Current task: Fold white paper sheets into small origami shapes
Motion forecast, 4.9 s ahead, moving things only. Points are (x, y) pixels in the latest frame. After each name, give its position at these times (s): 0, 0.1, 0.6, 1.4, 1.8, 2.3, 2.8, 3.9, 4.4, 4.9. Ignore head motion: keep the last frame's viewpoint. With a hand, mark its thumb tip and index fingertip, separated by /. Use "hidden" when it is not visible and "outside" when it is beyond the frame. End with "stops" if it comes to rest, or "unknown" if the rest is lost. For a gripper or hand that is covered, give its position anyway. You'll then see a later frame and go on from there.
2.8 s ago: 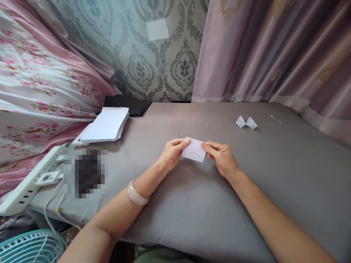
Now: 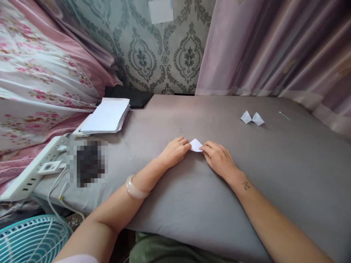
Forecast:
left hand: (190, 149)/(192, 153) (190, 150)/(191, 153) (188, 146)/(186, 148) (186, 145)/(185, 147) (186, 145)/(184, 147) (186, 146)/(184, 148) (186, 145)/(184, 149) (187, 148)/(199, 147) stops
right hand: (204, 151)/(199, 151) (202, 152)/(199, 151) (204, 145)/(205, 151) (203, 145)/(207, 151) (202, 146)/(208, 151) (211, 144)/(209, 146) (205, 146)/(207, 150) (213, 147)/(209, 146) (208, 158)/(205, 148) (198, 145)/(191, 143)

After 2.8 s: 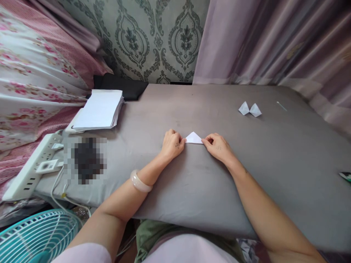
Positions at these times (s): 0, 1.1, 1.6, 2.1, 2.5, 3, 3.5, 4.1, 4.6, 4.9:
white folded origami paper: (194, 139) (195, 138) (195, 138) (191, 136) (189, 138) (190, 139) (190, 138) (191, 140) (188, 131) (191, 133)
left hand: (184, 139)/(182, 142) (185, 142)/(197, 141) (186, 141)/(196, 140) (184, 142)/(196, 142) (179, 136)/(180, 139) (183, 140)/(182, 139) (186, 141)/(184, 141) (186, 143)/(185, 139) (187, 132)/(185, 136) (190, 136)/(189, 137)
right hand: (203, 140)/(204, 143) (211, 141)/(207, 139) (206, 152)/(203, 142) (196, 139)/(189, 136) (194, 138)/(190, 138) (193, 138)/(189, 138) (194, 139)/(190, 138) (194, 139)/(194, 127) (199, 129)/(195, 126) (196, 129)/(193, 131)

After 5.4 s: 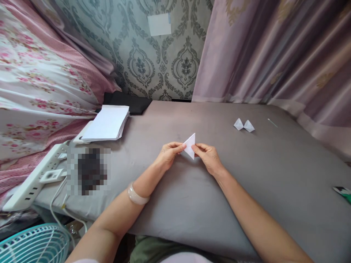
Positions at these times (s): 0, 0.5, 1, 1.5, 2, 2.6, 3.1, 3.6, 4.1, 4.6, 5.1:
white folded origami paper: (190, 146) (191, 148) (193, 150) (187, 142) (187, 140) (192, 150) (192, 156) (190, 146) (189, 145) (187, 147) (190, 149)
left hand: (187, 146)/(185, 147) (188, 149)/(187, 149) (191, 151)/(189, 151) (186, 145)/(185, 145) (185, 144)/(185, 144) (186, 140)/(194, 151) (191, 154)/(188, 162) (190, 149)/(187, 146) (191, 151)/(190, 140) (186, 142)/(184, 143) (190, 151)/(188, 151)
right hand: (192, 145)/(190, 146) (191, 147)/(191, 149) (198, 141)/(193, 144) (194, 147)/(190, 141) (190, 147)/(189, 144) (195, 149)/(193, 154) (196, 155)/(196, 162) (193, 148)/(193, 148) (191, 149)/(193, 144) (189, 148)/(186, 147) (194, 144)/(192, 146)

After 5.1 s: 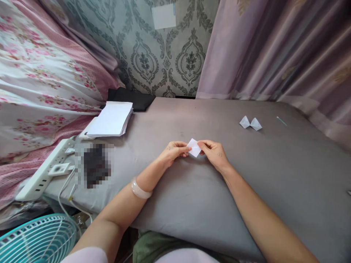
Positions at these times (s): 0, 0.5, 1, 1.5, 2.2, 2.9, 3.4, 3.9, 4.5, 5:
left hand: (193, 150)/(192, 150) (196, 152)/(192, 154) (193, 149)/(189, 154) (191, 158)/(192, 154) (191, 153)/(192, 155) (189, 150)/(188, 153) stops
right hand: (198, 142)/(196, 144) (198, 144)/(198, 150) (194, 148)/(195, 150) (196, 153)/(197, 150) (200, 156)/(198, 156) (201, 150)/(200, 155) (200, 150)/(202, 154) (200, 150)/(201, 154) (200, 149)/(204, 154) (205, 151)/(204, 149)

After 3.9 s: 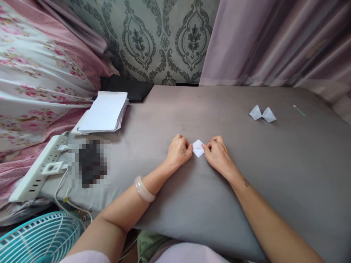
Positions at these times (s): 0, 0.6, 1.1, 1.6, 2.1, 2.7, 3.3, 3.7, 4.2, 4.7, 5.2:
white folded origami paper: (198, 148) (198, 148) (199, 149) (197, 148) (196, 147) (195, 148) (197, 149) (199, 149) (197, 154) (200, 139) (199, 141)
left hand: (190, 145)/(189, 148) (190, 145)/(188, 148) (191, 147)/(201, 146) (192, 145)/(192, 139) (190, 145)/(187, 145) (189, 144)/(186, 147) (192, 147)/(189, 147) (196, 146)/(192, 147) (196, 147)/(194, 137) (201, 147)/(196, 143) (196, 143)/(194, 144)
right hand: (204, 145)/(205, 149) (203, 145)/(208, 149) (209, 147)/(209, 144) (198, 156)/(197, 149) (195, 154)/(196, 149) (195, 151)/(197, 147) (200, 145)/(198, 142) (202, 146)/(200, 137) (200, 153)/(199, 151) (199, 146)/(201, 143) (201, 145)/(201, 139)

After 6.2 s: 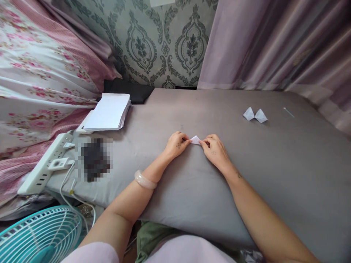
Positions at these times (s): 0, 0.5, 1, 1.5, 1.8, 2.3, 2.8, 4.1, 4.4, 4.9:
left hand: (191, 141)/(189, 142) (190, 140)/(189, 142) (189, 141)/(188, 142) (189, 142)/(197, 143) (189, 142)/(198, 143) (184, 140)/(185, 140) (189, 140)/(185, 140) (191, 146)/(191, 140) (196, 142)/(195, 143) (199, 143)/(196, 143)
right hand: (201, 141)/(200, 145) (200, 140)/(201, 145) (200, 140)/(204, 145) (209, 138)/(206, 136) (200, 149)/(193, 145) (191, 150)/(192, 142) (193, 149)/(192, 139) (196, 145)/(196, 143) (196, 143)/(199, 140) (204, 137)/(203, 142)

